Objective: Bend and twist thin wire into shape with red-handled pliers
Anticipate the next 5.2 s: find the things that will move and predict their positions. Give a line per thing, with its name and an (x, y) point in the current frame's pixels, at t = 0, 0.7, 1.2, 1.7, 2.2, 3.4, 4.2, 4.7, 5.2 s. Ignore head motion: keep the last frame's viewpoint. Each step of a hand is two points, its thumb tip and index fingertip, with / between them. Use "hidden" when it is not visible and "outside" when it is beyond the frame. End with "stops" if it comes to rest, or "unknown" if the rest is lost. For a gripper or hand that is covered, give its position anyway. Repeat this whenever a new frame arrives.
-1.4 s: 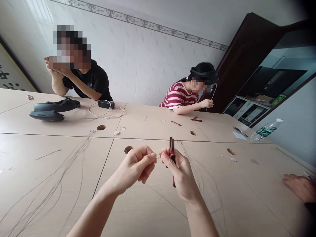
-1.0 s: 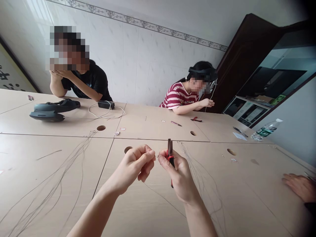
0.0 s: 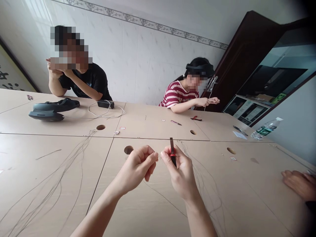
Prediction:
red-handled pliers: (173, 154) (169, 154) (170, 155) (176, 153) (171, 148) (154, 151) (169, 155) (159, 168) (159, 171)
long thin wire: (159, 155) (156, 154) (156, 154) (161, 156) (154, 149) (130, 147) (154, 164) (151, 184) (152, 190)
left hand: (158, 152)/(152, 163) (156, 150)/(152, 162) (153, 145)/(156, 160) (163, 164)/(164, 178) (147, 152)/(146, 176) (94, 128)/(109, 124) (153, 166)/(162, 174) (162, 184)/(167, 208) (152, 163)/(164, 173)
right hand: (163, 152)/(164, 160) (158, 154)/(160, 161) (160, 155)/(163, 162) (165, 152)/(168, 159) (162, 146)/(162, 152) (145, 150)/(148, 156) (160, 155)/(161, 160) (154, 166)/(155, 172) unknown

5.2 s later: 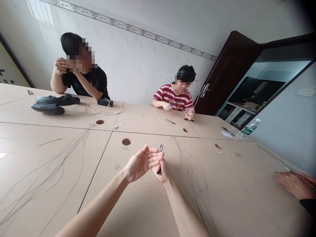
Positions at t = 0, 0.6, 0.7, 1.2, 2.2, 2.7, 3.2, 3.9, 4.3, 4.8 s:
red-handled pliers: (154, 155) (154, 158) (152, 158) (155, 158) (179, 144) (173, 144) (161, 146) (159, 138) (156, 138) (163, 135)
long thin wire: (147, 165) (144, 158) (142, 157) (143, 156) (158, 156) (153, 154) (146, 149) (144, 134) (138, 134) (151, 134)
left hand: (148, 145)/(157, 151) (136, 136)/(146, 135) (134, 135)/(143, 133) (137, 140)/(144, 139) unknown

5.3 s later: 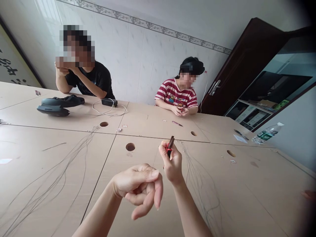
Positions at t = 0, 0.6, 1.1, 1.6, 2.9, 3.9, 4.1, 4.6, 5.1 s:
red-handled pliers: (169, 148) (164, 153) (164, 156) (166, 154) (166, 154) (164, 153) (161, 152) (154, 154) (155, 154)
long thin wire: (156, 158) (143, 149) (152, 151) (154, 151) (154, 151) (153, 150) (147, 146) (144, 145) (148, 146)
left hand: (160, 172)/(155, 208) (105, 129)/(123, 122) (146, 146)/(155, 149) (152, 144)/(148, 163) (152, 150)/(151, 157) (149, 150)/(148, 157) (144, 145)/(142, 152) (141, 144)/(139, 151) (147, 147)/(145, 154)
right hand: (162, 146)/(162, 151) (156, 151)/(157, 157) (155, 153)/(157, 159) (157, 151)/(158, 157) (157, 152)/(158, 157) (155, 152)/(156, 155) (157, 153)/(155, 152) (155, 161)/(151, 157) (155, 159)/(152, 158)

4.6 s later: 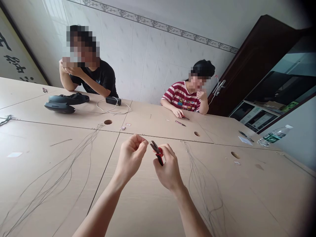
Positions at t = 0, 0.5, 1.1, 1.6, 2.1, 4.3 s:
red-handled pliers: (159, 152) (159, 152) (159, 152) (160, 152) (161, 152) (160, 159)
long thin wire: (149, 143) (153, 144) (154, 147) (155, 148) (157, 151) (121, 197)
left hand: (146, 143)/(144, 149) (152, 146)/(150, 152) (153, 146)/(152, 153) (154, 146)/(154, 153) (155, 150)/(145, 158) unknown
right hand: (159, 160)/(155, 155) (159, 158)/(156, 156) (158, 156)/(156, 157) (159, 155)/(156, 157) (160, 155)/(159, 158) (162, 163)/(161, 163)

